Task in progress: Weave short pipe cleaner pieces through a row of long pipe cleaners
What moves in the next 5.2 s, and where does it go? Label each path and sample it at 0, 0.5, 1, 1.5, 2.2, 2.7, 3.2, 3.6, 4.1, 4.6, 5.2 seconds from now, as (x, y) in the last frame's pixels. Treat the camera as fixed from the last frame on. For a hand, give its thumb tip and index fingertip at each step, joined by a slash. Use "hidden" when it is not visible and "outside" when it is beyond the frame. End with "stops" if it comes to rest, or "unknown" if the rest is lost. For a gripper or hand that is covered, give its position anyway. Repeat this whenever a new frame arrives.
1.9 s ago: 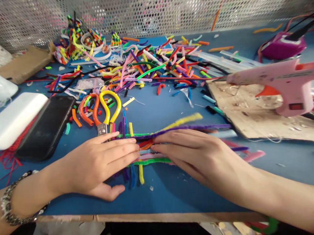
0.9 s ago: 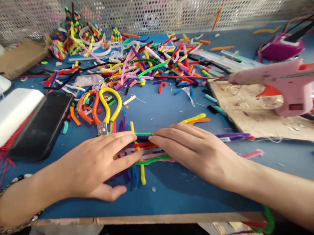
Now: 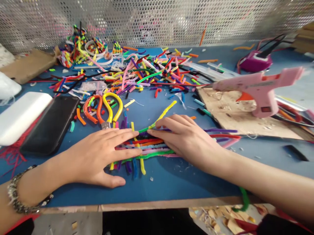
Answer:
short pink pipe cleaner piece: (125, 73) (125, 73) (125, 73) (125, 73) (146, 18) (147, 139) (148, 144) (146, 141) (158, 127) (154, 125) (148, 125)
woven row of long multicolored pipe cleaners: (157, 144) (154, 145) (155, 146) (162, 145) (161, 146) (159, 146) (160, 149) (159, 151) (160, 148) stops
left hand: (124, 179)/(142, 153) (108, 151)/(127, 110) (122, 155)/(129, 129) (156, 157)/(156, 133) (148, 159)/(157, 137) (146, 152)/(139, 123) (141, 160)/(135, 132) (145, 163)/(134, 135) (144, 159)/(137, 136) (145, 157)/(136, 138) (141, 161)/(136, 138)
right hand: (159, 134)/(148, 134) (163, 134)/(148, 133) (166, 133)/(155, 134) (135, 92)/(128, 98) (151, 2)/(132, 25) (158, 136)/(146, 140) (155, 138)/(146, 142) (153, 136)/(144, 143) (158, 126)/(166, 133) (151, 127)/(160, 135) (147, 129)/(152, 135)

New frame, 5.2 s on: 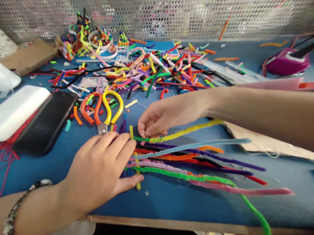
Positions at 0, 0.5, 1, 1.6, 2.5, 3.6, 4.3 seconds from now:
short pink pipe cleaner piece: (147, 133) (147, 139) (141, 141) (148, 135) (137, 135) (134, 131) (132, 130)
left hand: (137, 169)/(133, 144) (137, 169)/(133, 144) (138, 172)/(131, 146) (132, 153)/(137, 137) (141, 155)/(138, 135) (132, 146)/(136, 144) (136, 150)/(137, 136)
right hand: (147, 135)/(151, 144) (152, 134)/(153, 140) (140, 139)/(143, 146) (151, 140)/(147, 140) (150, 136)/(146, 138) (154, 148)/(151, 155) (151, 147)/(149, 148)

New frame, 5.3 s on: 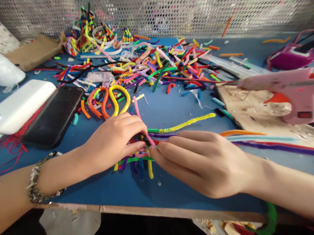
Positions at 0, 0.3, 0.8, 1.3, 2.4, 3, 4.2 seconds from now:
short pink pipe cleaner piece: (142, 124) (141, 124) (142, 122) (142, 122) (142, 122) (142, 123) (148, 135)
left hand: (146, 142)/(145, 137) (145, 143)/(144, 136) (146, 144)/(144, 136) (148, 140)/(147, 137) (147, 142)/(146, 135) (145, 141)/(145, 136) (151, 143)/(151, 145)
right hand: (160, 154)/(162, 162) (163, 134)/(160, 137) (164, 136)/(158, 143) (165, 140)/(160, 142) unknown

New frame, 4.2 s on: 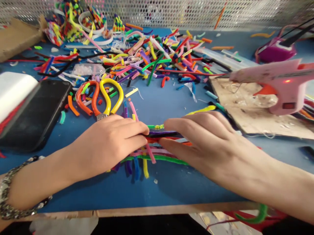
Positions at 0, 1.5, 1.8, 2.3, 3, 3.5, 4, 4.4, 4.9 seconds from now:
left hand: (145, 141)/(145, 142) (117, 185)/(148, 158) (116, 184)/(149, 157) (117, 181)/(148, 160) (115, 178)/(148, 159) (117, 179)/(150, 160) (120, 182)/(148, 160) stops
right hand: (171, 137)/(165, 144) (180, 157)/(169, 165) (172, 167)/(164, 175) (171, 155)/(158, 169) (175, 150)/(166, 150) (172, 138)/(158, 139) (173, 148)/(169, 152) (174, 146)/(171, 156) (176, 171)/(171, 183)

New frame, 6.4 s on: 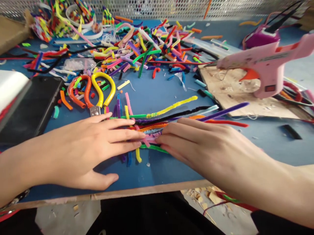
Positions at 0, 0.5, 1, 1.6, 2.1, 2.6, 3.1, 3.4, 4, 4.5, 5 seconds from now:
short pink pipe cleaner piece: (136, 123) (135, 123) (135, 124) (136, 124) (135, 124) (134, 125) (137, 129) (137, 130) (138, 132) stops
left hand: (116, 168)/(143, 147) (114, 171)/(143, 150) (117, 171)/(142, 147) (117, 169)/(142, 149) (117, 168)/(142, 148) (119, 172)/(140, 146) (122, 169)/(143, 144) (122, 172)/(141, 145) (124, 177)/(145, 147) (121, 183)/(144, 149) (119, 187)/(144, 150)
right hand: (169, 141)/(160, 145) (165, 140)/(158, 145) (166, 153)/(166, 160) (166, 135)/(156, 140) (156, 144)/(155, 146) (153, 157)/(145, 154) (157, 168)/(145, 165) (159, 171)/(144, 167) (155, 139)/(146, 141) (168, 145)/(157, 146) (167, 141)/(155, 146)

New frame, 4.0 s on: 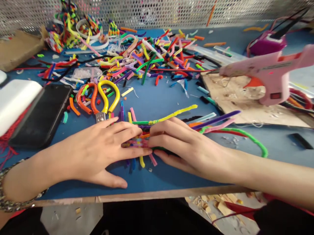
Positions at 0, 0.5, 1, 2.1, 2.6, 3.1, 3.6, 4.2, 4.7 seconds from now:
left hand: (127, 181)/(148, 152) (125, 187)/(147, 154) (123, 190)/(147, 155) (125, 186)/(147, 156) (125, 187)/(147, 156) (124, 184)/(147, 156) (124, 185)/(148, 157) (124, 187)/(148, 157) (138, 145)/(134, 118)
right hand: (157, 145)/(149, 147) (170, 152)/(159, 152) (169, 148)/(157, 152) (170, 150)/(156, 150) (161, 143)/(150, 144) (160, 137)/(149, 141) (164, 143)/(151, 142) (164, 137)/(152, 139) (151, 146)/(140, 123)

